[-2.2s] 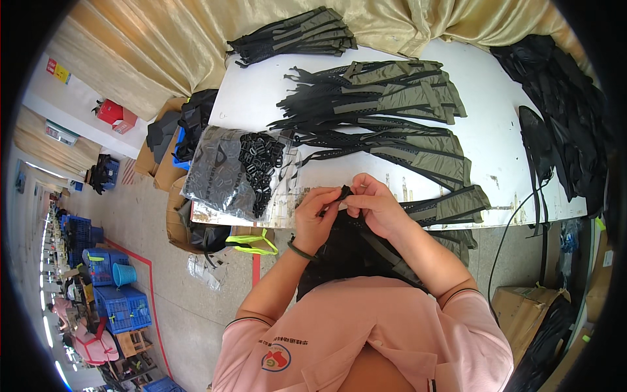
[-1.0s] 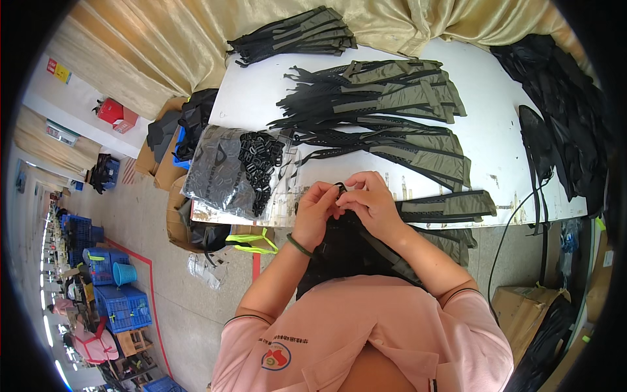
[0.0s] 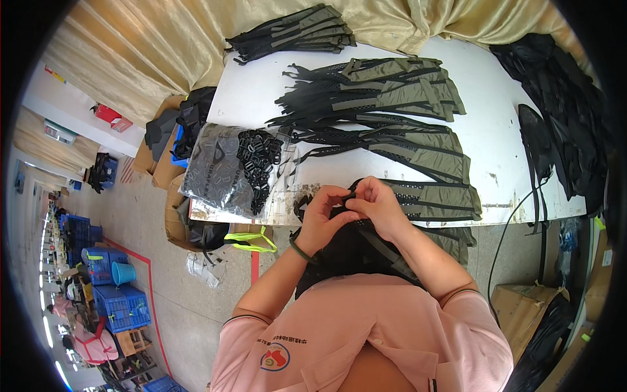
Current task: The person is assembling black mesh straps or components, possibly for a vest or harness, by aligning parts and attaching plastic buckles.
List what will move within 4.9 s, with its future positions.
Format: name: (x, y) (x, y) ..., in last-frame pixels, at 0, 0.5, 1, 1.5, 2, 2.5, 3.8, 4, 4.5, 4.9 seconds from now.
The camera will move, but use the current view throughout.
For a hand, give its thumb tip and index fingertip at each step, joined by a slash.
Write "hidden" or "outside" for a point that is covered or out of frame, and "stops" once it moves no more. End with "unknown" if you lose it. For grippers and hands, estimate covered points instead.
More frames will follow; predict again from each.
olive and black mesh strap: (413, 193) (416, 194) (429, 201) (429, 218) stops
olive and black mesh strap: (396, 151) (396, 151) (396, 151) (388, 143) (399, 190) (412, 203) (413, 201) (414, 202) (413, 203) (410, 198)
black plastic buckle: (348, 196) (349, 198) (339, 217) hidden hidden hidden hidden hidden hidden hidden
black plastic buckle: hidden hidden hidden hidden hidden hidden (305, 184) (320, 196) (325, 200) (326, 201)
left hand: (354, 218)/(348, 194) (353, 219)/(349, 197) (345, 228)/(340, 216) (347, 194)/(354, 188) (323, 183)/(320, 175) (318, 193)/(313, 191) (299, 185)/(300, 179) (318, 202)/(321, 187) (319, 198)/(326, 186) (324, 198)/(332, 188)
right hand: (351, 202)/(360, 194) (357, 199)/(356, 189) (367, 183)/(366, 184) (407, 149)/(409, 145) (434, 191)/(438, 188) (341, 204)/(337, 195) (332, 193)/(328, 195) (337, 193)/(331, 194) (334, 204)/(331, 206) (336, 205)/(333, 200)

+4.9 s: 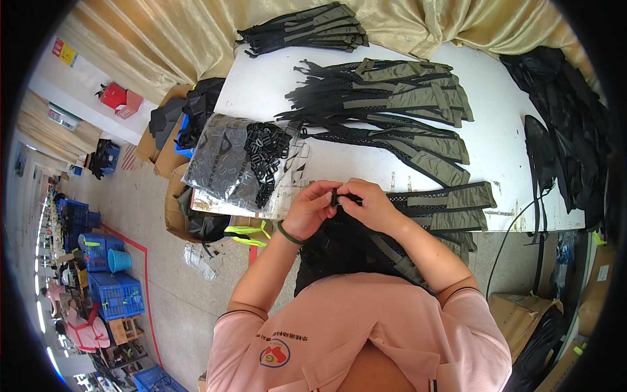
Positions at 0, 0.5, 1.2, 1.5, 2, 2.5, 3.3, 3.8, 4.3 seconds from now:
olive and black mesh strap: (417, 200) (419, 203) (418, 195) (418, 195) (419, 195) (423, 193) (434, 210) stops
olive and black mesh strap: (402, 150) (402, 150) (402, 150) (402, 150) (402, 150) (402, 150) (397, 184) (413, 191) (410, 192)
black plastic buckle: (334, 198) (336, 195) (344, 193) (350, 194) (351, 198) (354, 214) hidden hidden hidden
left hand: (332, 195)/(340, 185) (331, 194)/(338, 183) (339, 187)/(338, 187) (345, 196)/(343, 191) (351, 207)/(348, 196) (357, 227)/(355, 213) (327, 168)/(329, 162) (330, 194)/(325, 194) (276, 174)/(267, 167)
right hand: (344, 202)/(341, 198) (346, 201)/(343, 197) (350, 203)/(351, 192) (351, 204)/(358, 191) (356, 195)/(365, 187) (364, 188)/(363, 186) (419, 184)/(421, 179) (351, 197)/(345, 179) (336, 203)/(332, 199)

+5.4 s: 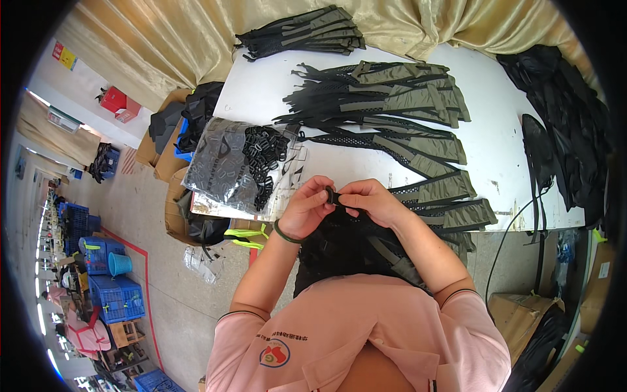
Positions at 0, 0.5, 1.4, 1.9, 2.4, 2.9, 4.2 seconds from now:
olive and black mesh strap: (411, 193) (411, 193) (412, 190) (416, 189) (405, 193) (396, 195) hidden
olive and black mesh strap: (398, 151) (398, 151) (398, 151) (398, 151) (398, 151) (382, 163) (403, 194)
black plastic buckle: (331, 196) (335, 201) (343, 196) (349, 198) (336, 207) hidden hidden
left hand: (324, 192)/(330, 183) (329, 198)/(336, 189) (337, 190)/(337, 190) (351, 207)/(348, 198) (341, 217)/(338, 207) (339, 168)/(354, 161) (312, 191)/(311, 193)
right hand: (343, 199)/(338, 201) (344, 205)/(339, 201) (349, 207)/(349, 197) (354, 196)/(362, 189) (375, 164)/(374, 161) (384, 162)/(389, 153) (323, 198)/(320, 191)

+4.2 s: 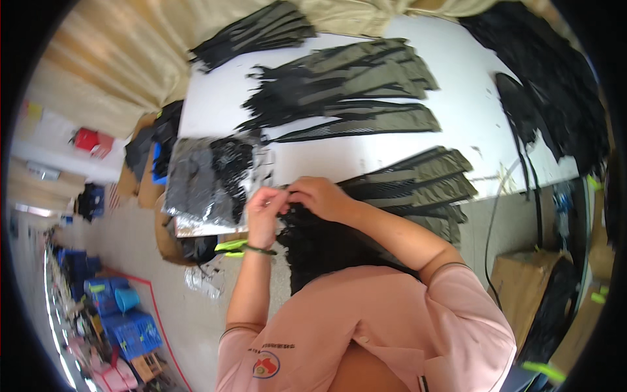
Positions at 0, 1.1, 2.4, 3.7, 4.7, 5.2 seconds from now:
olive and black mesh strap: (377, 179) (387, 174) (392, 173) (387, 167) (399, 166) (375, 176)
olive and black mesh strap: (370, 126) (370, 126) (370, 126) (370, 126) (370, 126) (356, 127)
black plastic buckle: hidden (292, 179) (307, 180) (317, 184) (345, 193) hidden
left hand: (284, 193)/(284, 196) (290, 177)/(288, 169) (302, 191)/(300, 181) (308, 182)/(307, 183) (344, 203)/(340, 193) (287, 196)/(271, 184)
right hand: (296, 199)/(292, 192) (301, 185)/(299, 188) (312, 187)/(308, 188) (323, 194)/(325, 182) (342, 174)/(342, 179) (368, 136)/(366, 130)

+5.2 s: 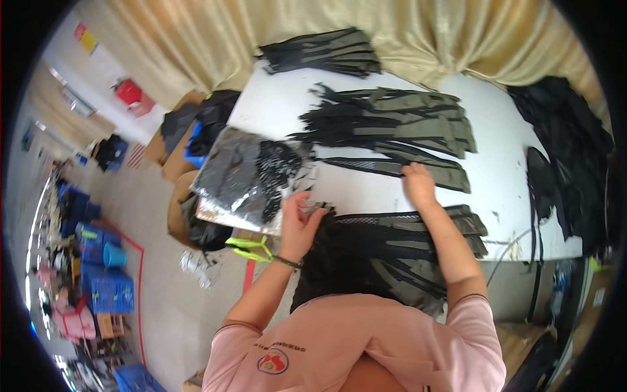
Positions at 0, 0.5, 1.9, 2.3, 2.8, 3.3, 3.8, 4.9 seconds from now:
olive and black mesh strap: (400, 170) (410, 186) (421, 217) (422, 216) (424, 216) (424, 216) (425, 216) (430, 216)
black plastic buckle: hidden hidden (291, 168) (339, 201) (348, 201) (351, 202) (351, 205) (362, 211)
left hand: (325, 214)/(314, 198) (352, 176)/(358, 184) (293, 173)/(288, 173) (337, 202)/(337, 194) (342, 210)/(343, 200) (345, 213)/(345, 203) (344, 213)/(344, 206) (355, 206)/(355, 206)
right hand: (408, 180)/(407, 174) (428, 198)/(424, 194) (338, 211)/(335, 210) (348, 207)/(347, 212) (356, 205)/(352, 209) (357, 209)/(352, 210) (354, 212)/(352, 210) (363, 223)/(370, 214)

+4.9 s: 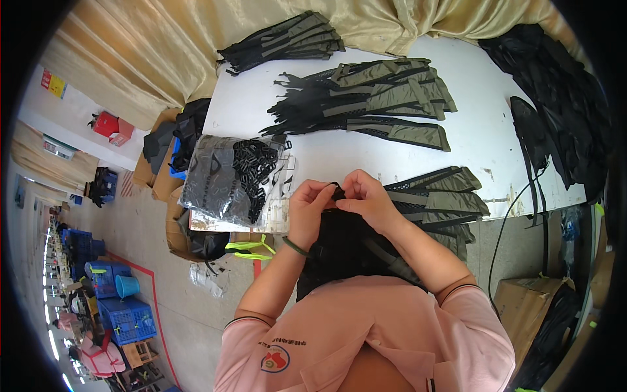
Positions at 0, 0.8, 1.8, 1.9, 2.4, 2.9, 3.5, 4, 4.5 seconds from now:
olive and black mesh strap: (408, 183) (411, 185) (386, 185) (386, 185) (386, 185) hidden hidden hidden hidden
olive and black mesh strap: (385, 126) (385, 126) (367, 123) (360, 136) (374, 178) (398, 174) (410, 172) (413, 173) (415, 170)
black plastic buckle: hidden hidden hidden hidden hidden hidden hidden (297, 153) (322, 173)
left hand: (330, 189)/(330, 188) (347, 214)/(344, 198) (310, 175)/(315, 169) (314, 159)/(326, 155) (316, 169)/(312, 168) (291, 151)/(287, 145) (284, 152)/(279, 143) (293, 155)/(292, 149) (315, 173)/(318, 163)
right hand: (340, 204)/(345, 193) (346, 200)/(356, 193) (376, 134)/(376, 127) (375, 139)/(377, 134) (392, 175)/(388, 155) (323, 170)/(317, 166) (327, 173)/(324, 173) (329, 172)/(327, 173) (342, 170)/(336, 171)

